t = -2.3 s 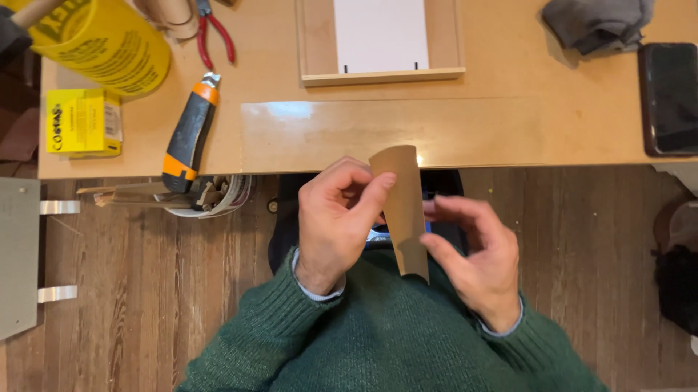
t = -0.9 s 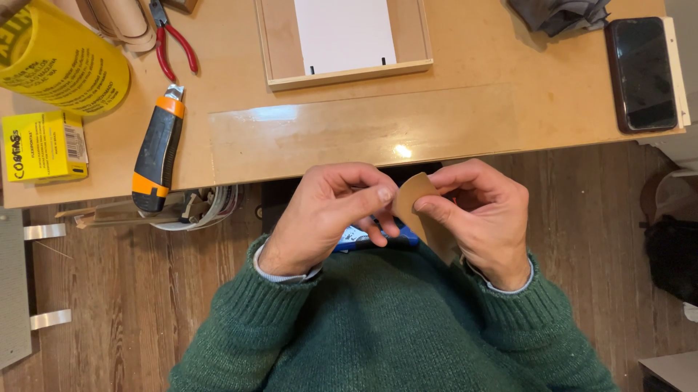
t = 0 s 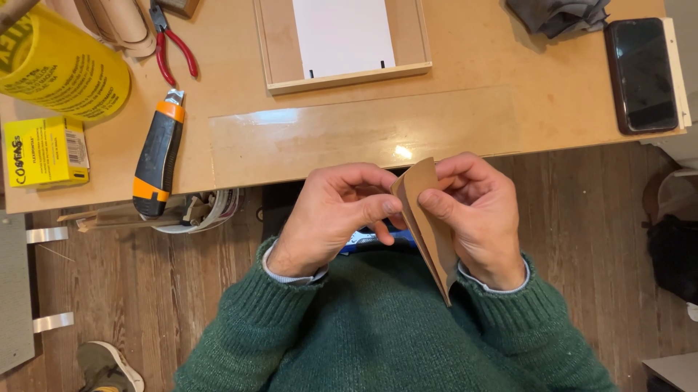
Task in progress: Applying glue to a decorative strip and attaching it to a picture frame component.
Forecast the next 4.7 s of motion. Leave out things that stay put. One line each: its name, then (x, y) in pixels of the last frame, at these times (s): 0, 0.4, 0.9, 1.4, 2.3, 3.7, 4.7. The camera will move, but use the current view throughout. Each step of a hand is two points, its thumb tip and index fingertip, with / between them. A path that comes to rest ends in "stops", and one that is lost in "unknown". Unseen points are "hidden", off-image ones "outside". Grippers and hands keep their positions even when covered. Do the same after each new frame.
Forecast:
brown paper strip: (417, 231) (415, 231) (414, 225) (414, 228) (400, 232) (350, 211) (345, 149)
brown paper strip: (430, 226) (429, 227) (427, 225) (425, 229) (419, 235) (390, 203) outside
left hand: (394, 202)/(401, 190) (396, 200)/(401, 187) (402, 203)/(403, 182) (406, 203)/(401, 180) (382, 187)/(364, 191) (309, 169)/(308, 164) (273, 156)/(271, 156)
right hand: (426, 194)/(432, 175) (425, 192)/(427, 176) (424, 189)/(431, 168) (420, 191)/(427, 170) (418, 204)/(422, 192) (397, 189)/(376, 185) (418, 147)/(415, 128)

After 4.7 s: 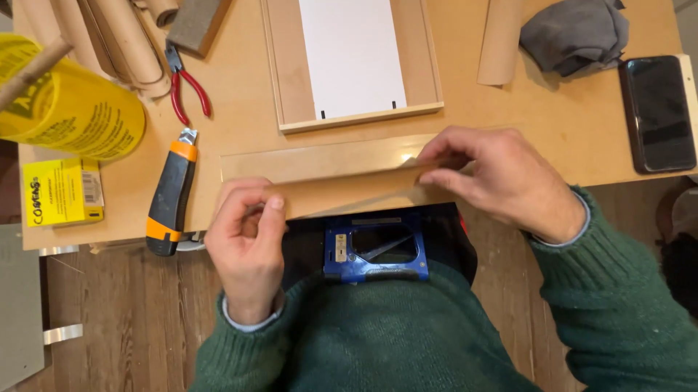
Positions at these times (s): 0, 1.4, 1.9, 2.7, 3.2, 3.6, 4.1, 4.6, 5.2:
brown paper strip: (349, 191) (382, 188) (378, 174) (381, 168) (382, 168) (376, 168) (378, 174) stops
left hand: (277, 199)/(275, 198) (275, 213)/(274, 211) (274, 203)/(288, 199) (300, 203)/(308, 190) (302, 205)/(311, 194) (304, 205)/(310, 197) (274, 166)/(262, 128) (269, 159)/(261, 130) (286, 242)/(248, 151)
right hand: (422, 190)/(419, 169) (474, 170)/(477, 169) (466, 173)/(459, 173) (465, 168)/(455, 161) (463, 164)/(454, 159) (486, 157)/(469, 155) (468, 133)/(462, 102) (461, 135)/(455, 107) (482, 218)/(490, 119)

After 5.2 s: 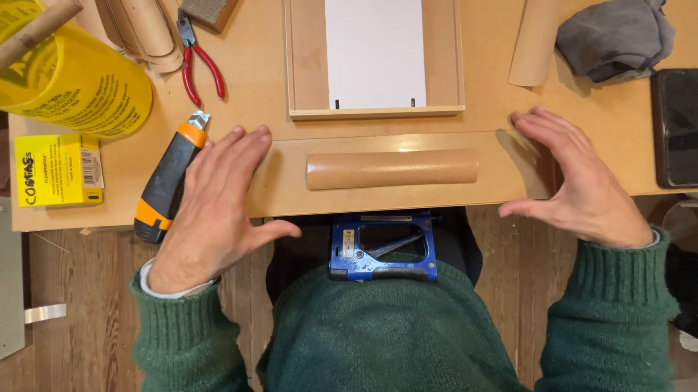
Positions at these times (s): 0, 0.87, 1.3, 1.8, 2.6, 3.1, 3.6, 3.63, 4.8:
orange and black utility knife: (171, 179) (171, 179) (171, 179) (171, 179) (171, 179) (168, 172) (169, 171) (169, 173) (244, 192)
black foam brush with wooden handle: (24, 40) (24, 40) (24, 40) (24, 40) (24, 40) (24, 40) hidden hidden (361, 170)
left hand: (297, 235)/(264, 135) (312, 208)/(282, 112) (305, 224)/(279, 121) (296, 227)/(273, 135) (284, 228)/(258, 145) (168, 210)/(125, 182) (159, 204)/(131, 183) (157, 207)/(128, 186) (222, 232)/(234, 187)
right hand: (501, 223)/(521, 121) (497, 221)/(514, 126) (496, 215)/(515, 123) (503, 214)/(517, 123) (508, 210)/(520, 122) (92, 38)/outside unknown

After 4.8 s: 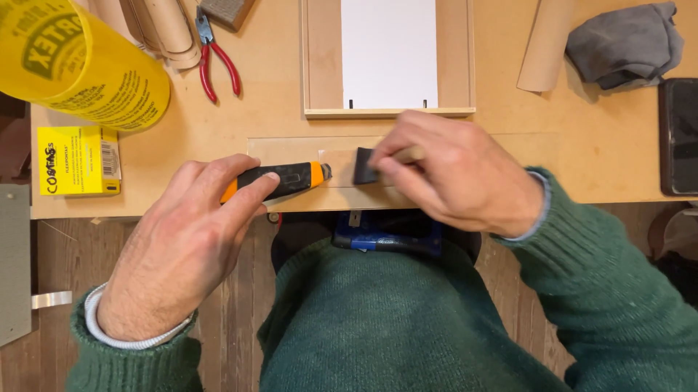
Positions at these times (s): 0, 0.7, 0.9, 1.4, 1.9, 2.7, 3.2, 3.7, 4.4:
orange and black utility knife: (273, 182) (274, 179) (276, 179) (275, 180) (275, 178) (275, 180) (262, 179) (227, 168) (393, 202)
black foam brush with wooden handle: (390, 161) (376, 162) (502, 160) (463, 153) (415, 157) (558, 160) (605, 132) (448, 137) (372, 136)
left hand: (253, 220)/(267, 176) (259, 214)/(270, 175) (260, 213)/(273, 173) (260, 214)/(273, 175) (259, 213)/(271, 175) (258, 213)/(269, 173) (248, 210)/(253, 172) (215, 200)/(203, 177) (369, 246)/(383, 201)
right hand: (386, 169)/(390, 162) (404, 154)/(398, 151) (511, 147)/(507, 156) (481, 144)/(476, 143) (444, 156)/(437, 153) (556, 148)/(549, 154) (627, 130)/(616, 131) (438, 130)/(454, 122) (352, 146)/(372, 132)

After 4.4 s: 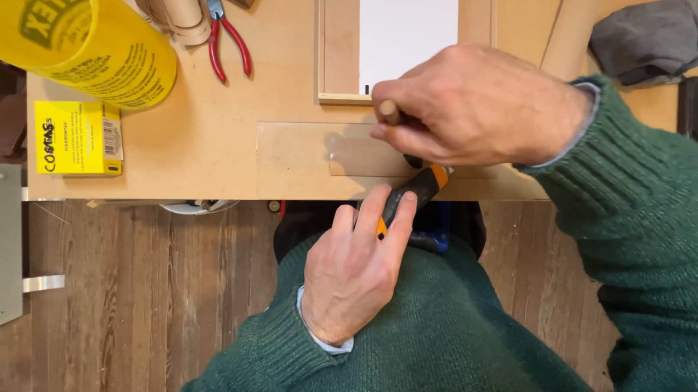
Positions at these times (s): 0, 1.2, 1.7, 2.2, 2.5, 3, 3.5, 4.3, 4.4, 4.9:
orange and black utility knife: (412, 195) (395, 206) (398, 205) (395, 206) (372, 202) (216, 176) (244, 166) (255, 175) (257, 177) (235, 183)
black foam brush with wooden handle: (397, 126) (303, 144) (271, 130) (266, 134) (389, 47) (295, 144) (605, 180) (583, 112) (497, 82) outside
left hand: (390, 237)/(405, 192) (394, 244)/(405, 196) (394, 247)/(405, 199) (392, 246)/(403, 197) (354, 234)/(349, 203) (218, 204)/(183, 187) (236, 190)/(208, 178) (240, 193)/(222, 164) (242, 193)/(223, 162) (231, 203)/(214, 173)
right hand: (379, 135)/(398, 121) (291, 163)/(320, 150) (267, 150)/(293, 132) (262, 157)/(284, 138) (367, 47)/(381, 45) (284, 168)/(305, 147) (639, 166)/(623, 182) (589, 137)/(613, 105) (518, 106)/(523, 67) (30, 30)/(1, 18)

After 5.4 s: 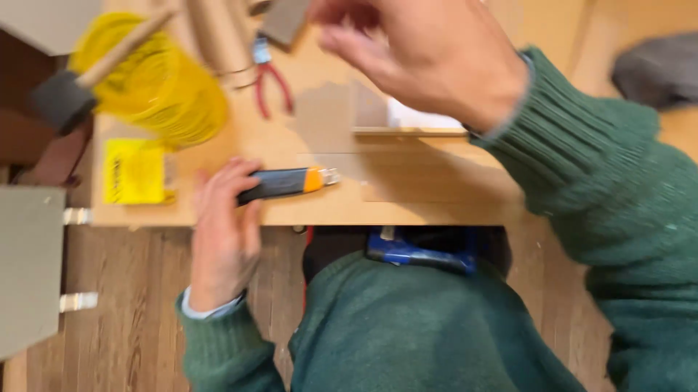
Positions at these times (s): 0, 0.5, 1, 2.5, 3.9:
brown paper strip: (438, 186) (438, 186) (450, 186) (441, 113) (446, 113)
orange and black utility knife: (278, 183) (297, 175) (292, 179) stops
left hand: (258, 203)/(254, 182) (250, 192)/(250, 176) (242, 195)/(217, 170) (363, 105)/(357, 64) (358, 108)/(347, 91)
right hand: (359, 50)/(364, 33) (611, 199)/(576, 186) (565, 208)/(550, 194) (533, 109)/(531, 107) (539, 113)/(542, 111)

